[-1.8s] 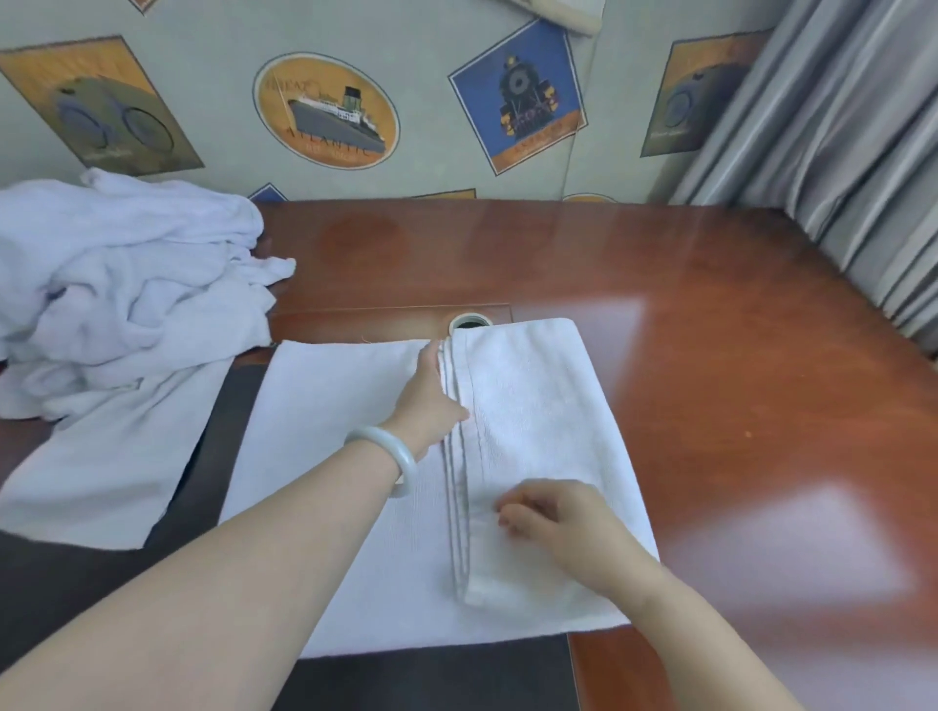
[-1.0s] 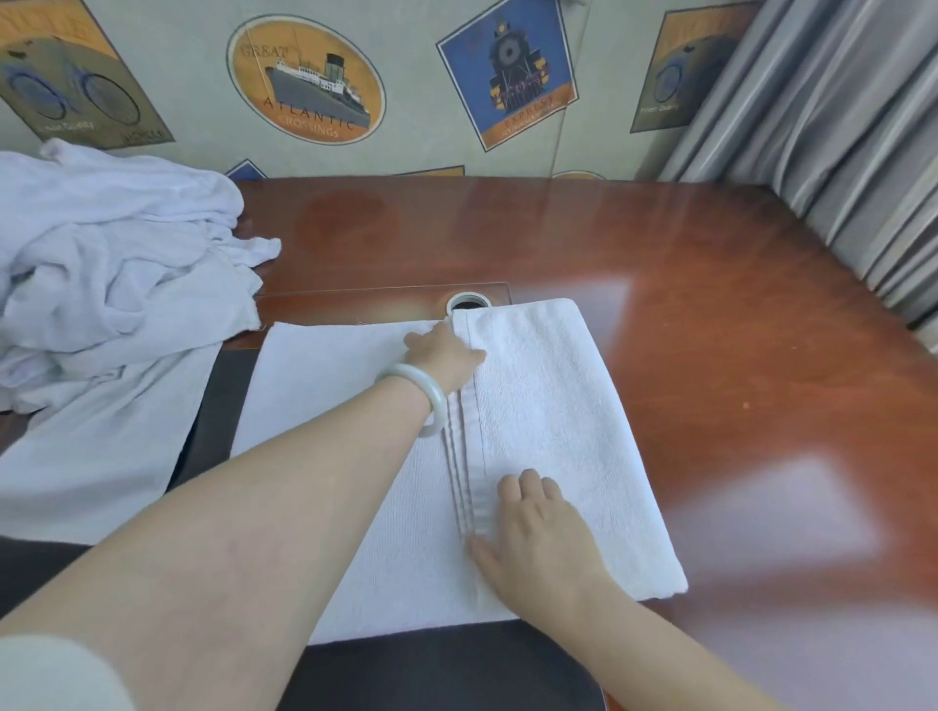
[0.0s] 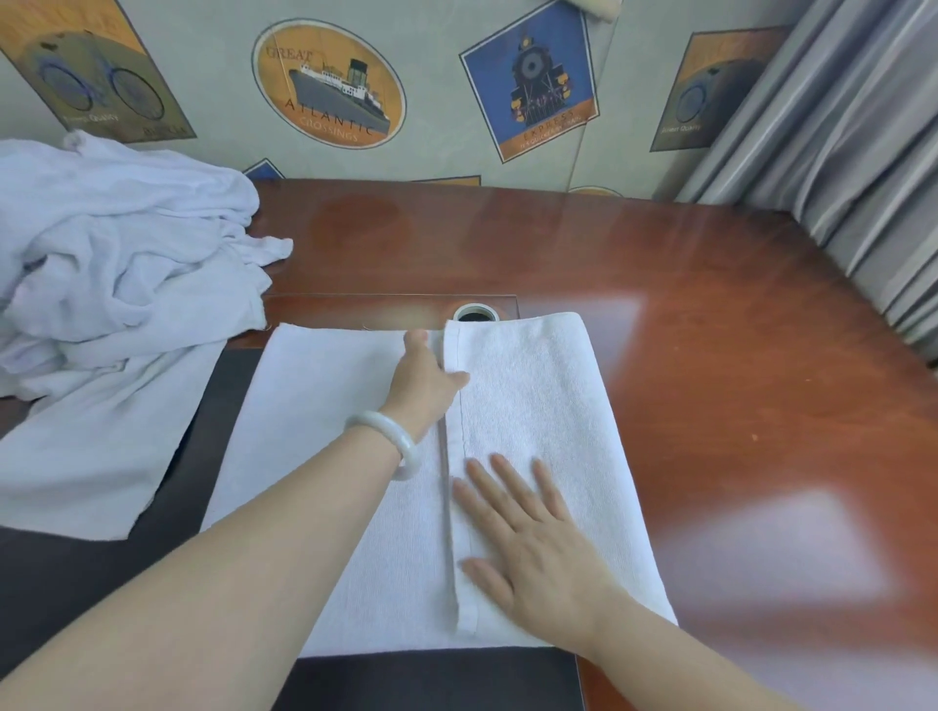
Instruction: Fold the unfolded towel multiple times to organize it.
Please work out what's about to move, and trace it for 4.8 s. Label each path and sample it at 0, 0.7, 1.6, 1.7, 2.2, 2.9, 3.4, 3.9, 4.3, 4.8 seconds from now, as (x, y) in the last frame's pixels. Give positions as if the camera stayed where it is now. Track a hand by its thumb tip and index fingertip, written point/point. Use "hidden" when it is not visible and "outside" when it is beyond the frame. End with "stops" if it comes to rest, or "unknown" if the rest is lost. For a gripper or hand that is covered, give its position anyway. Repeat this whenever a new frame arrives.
white towel: (444, 484) (419, 480) (416, 475) (418, 472) (422, 468) (430, 467) (494, 416) (480, 415) (476, 425) (442, 425)
left hand: (464, 373)/(431, 340) (471, 594)/(456, 556) (475, 412)/(476, 383) (478, 378)/(473, 356) (458, 379)/(451, 359) (514, 419)/(499, 391) (488, 438)/(467, 393) (414, 441)/(396, 401) (410, 458)/(394, 418) (340, 374)/(322, 354)
right hand: (465, 553)/(464, 479) (492, 505)/(488, 455) (544, 447)/(555, 424) (541, 426)/(549, 416) (540, 361)/(533, 326) (569, 364)/(585, 361) (585, 446)/(597, 431) (535, 447)/(548, 423) (521, 472)/(543, 438) (552, 364)/(559, 349)

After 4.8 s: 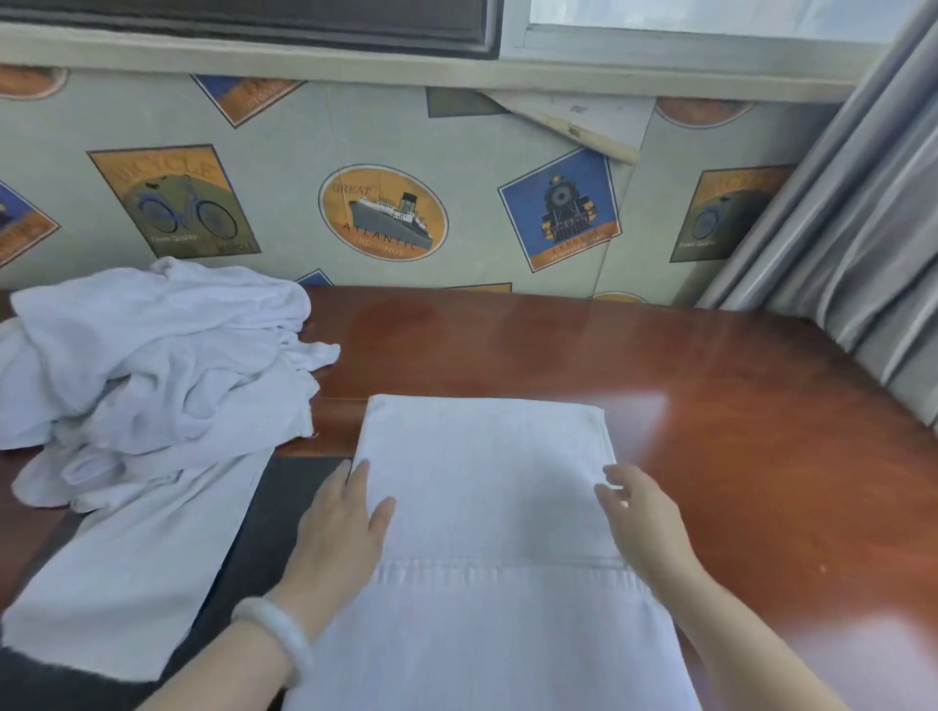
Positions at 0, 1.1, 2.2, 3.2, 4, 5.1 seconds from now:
white towel: (491, 550) (493, 691) outside outside outside outside
left hand: (389, 493)/(369, 467) outside outside outside outside (438, 668)/(416, 573)
right hand: (603, 485)/(607, 468) outside outside outside outside outside

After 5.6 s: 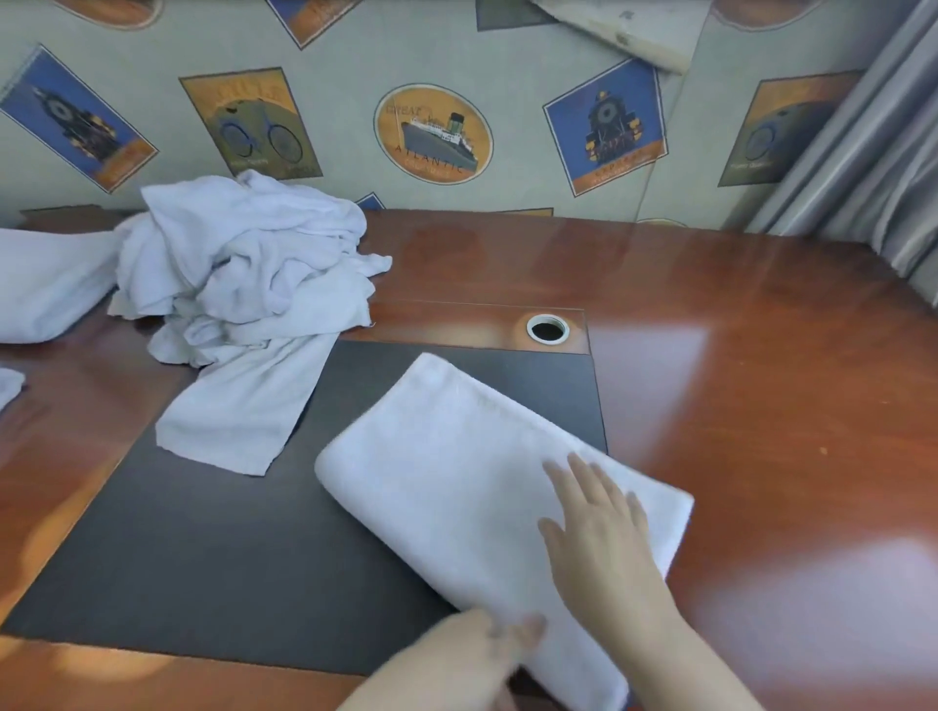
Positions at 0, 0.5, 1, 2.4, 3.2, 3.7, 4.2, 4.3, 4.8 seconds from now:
white towel: (498, 506) (530, 480) (510, 487) (487, 492) (491, 491) (504, 474) (505, 492) stops
left hand: (550, 609)/(543, 606) (385, 542)/(367, 517) (388, 534)/(366, 486) (375, 520)/(357, 524) (362, 536)/(341, 484) (354, 482)/(342, 445) (439, 436)/(440, 410) (442, 437)/(440, 411) (659, 478)/(677, 438)
right hand: (552, 522)/(548, 468) (542, 474)/(536, 451) (422, 410)/(428, 401) (362, 379)/(405, 395) (375, 374)/(408, 392) (410, 374)/(424, 372) (522, 440)/(532, 392) (557, 440)/(567, 394) (706, 490)/(692, 469)

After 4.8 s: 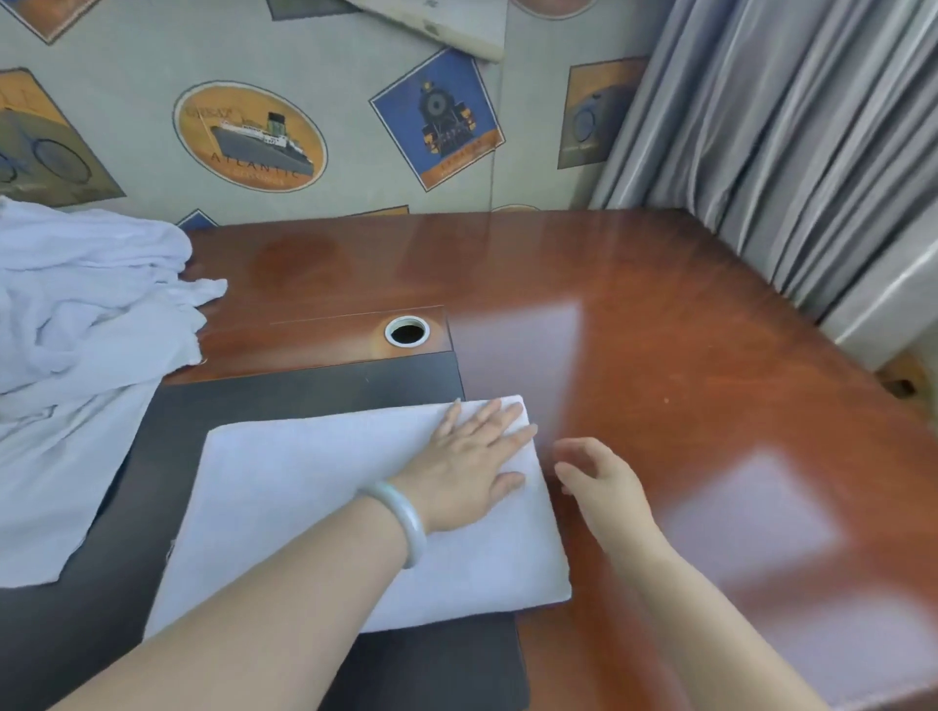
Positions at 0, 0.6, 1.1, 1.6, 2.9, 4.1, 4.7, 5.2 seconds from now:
white towel: (366, 513) (372, 507) (376, 507) (382, 511) (378, 526) (386, 518) (380, 520) (290, 603)
left hand: (518, 466)/(531, 420) (527, 469)/(528, 411) (521, 459)/(525, 408) (525, 464)/(526, 413) (327, 488)/(336, 432) (272, 503)/(243, 450) (212, 497)/(236, 523) (68, 594)/(107, 611)
right hand: (561, 467)/(548, 448) (558, 564)/(552, 560) (555, 533)/(549, 528) (558, 553)/(585, 575) (393, 441)/(417, 402) (434, 483)/(445, 436) (522, 476)/(530, 501) (424, 486)/(432, 481)

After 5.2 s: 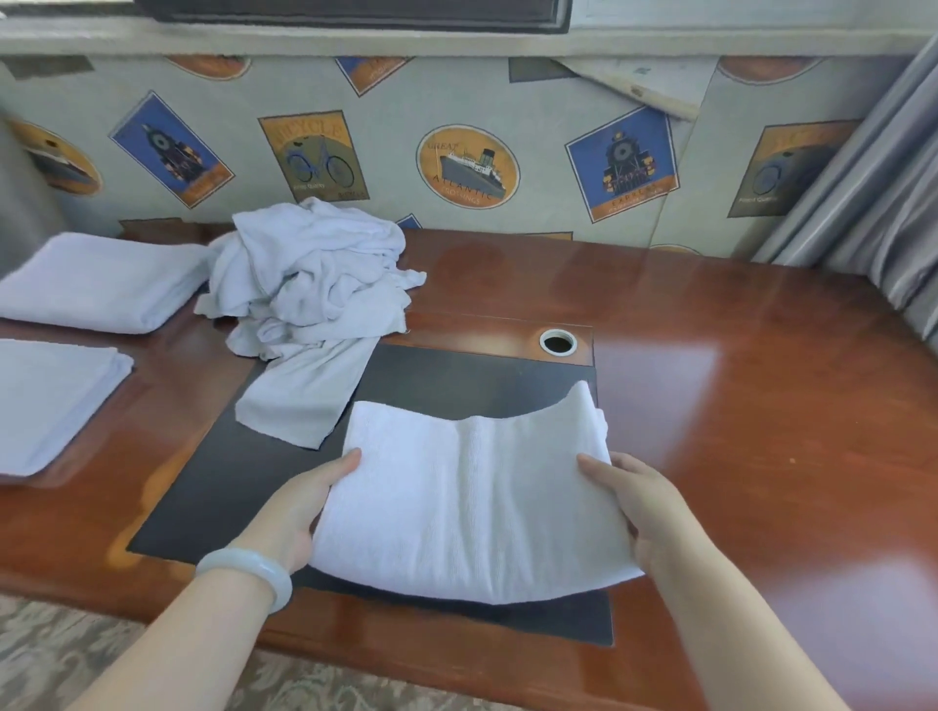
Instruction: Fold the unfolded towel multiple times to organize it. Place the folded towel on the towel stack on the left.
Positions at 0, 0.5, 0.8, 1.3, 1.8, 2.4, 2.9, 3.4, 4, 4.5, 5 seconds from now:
white towel: (476, 501) (334, 452) (205, 452) (106, 409) (175, 433) (191, 420) (192, 413) (196, 413) (171, 416) (93, 406) (93, 406)
left hand: (367, 451)/(374, 471) outside/(21, 448) outside outside outside outside outside outside outside outside/(20, 350) (180, 318)/(195, 281)
right hand: (576, 456)/(579, 456) (293, 411)/(297, 406) (12, 404)/(25, 402) outside (24, 373)/(40, 396) outside/(34, 399) outside/(58, 407) (22, 379)/(35, 402) outside/(33, 357) (10, 395)/(66, 361) (200, 295)/(247, 264)

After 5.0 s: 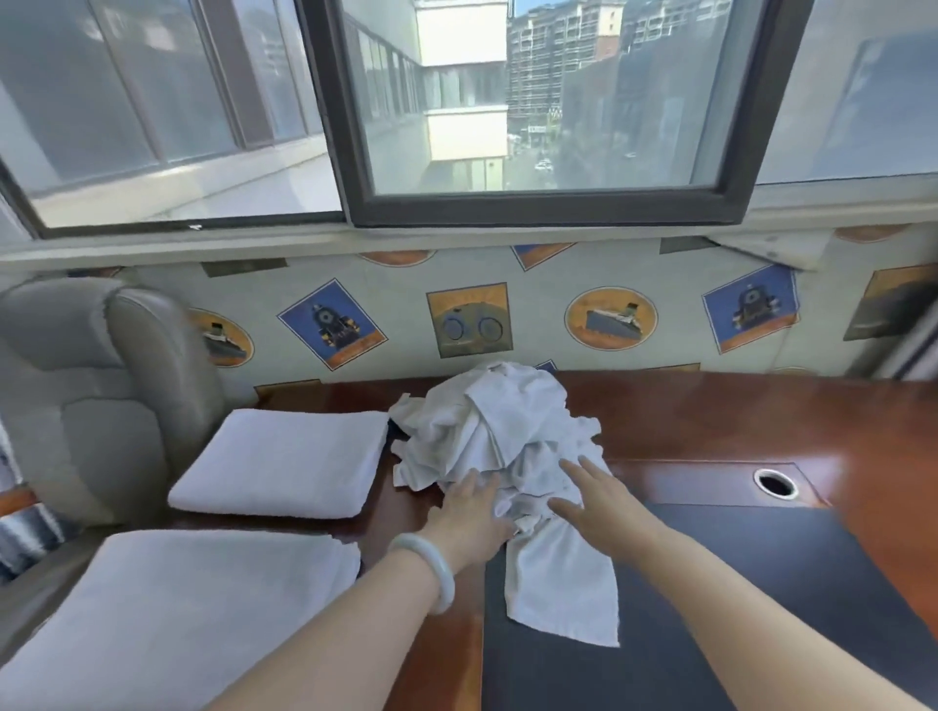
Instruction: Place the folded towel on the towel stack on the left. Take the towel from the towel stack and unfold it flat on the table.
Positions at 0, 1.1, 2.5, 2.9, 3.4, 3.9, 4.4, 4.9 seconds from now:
white towel: (501, 418) (593, 422) (700, 499) (725, 517) (730, 513) (756, 513) (757, 499) (775, 519)
left hand: (514, 520)/(497, 473) (686, 430)/(664, 432) (878, 587)/(833, 511) (831, 506)/(850, 515) (810, 517)/(803, 523) (912, 428)/(911, 422) outside outside
right hand: (548, 496)/(561, 454) (724, 387)/(711, 374) (859, 504)/(839, 515) (905, 545)/(866, 524) outside/(918, 466) outside outside outside

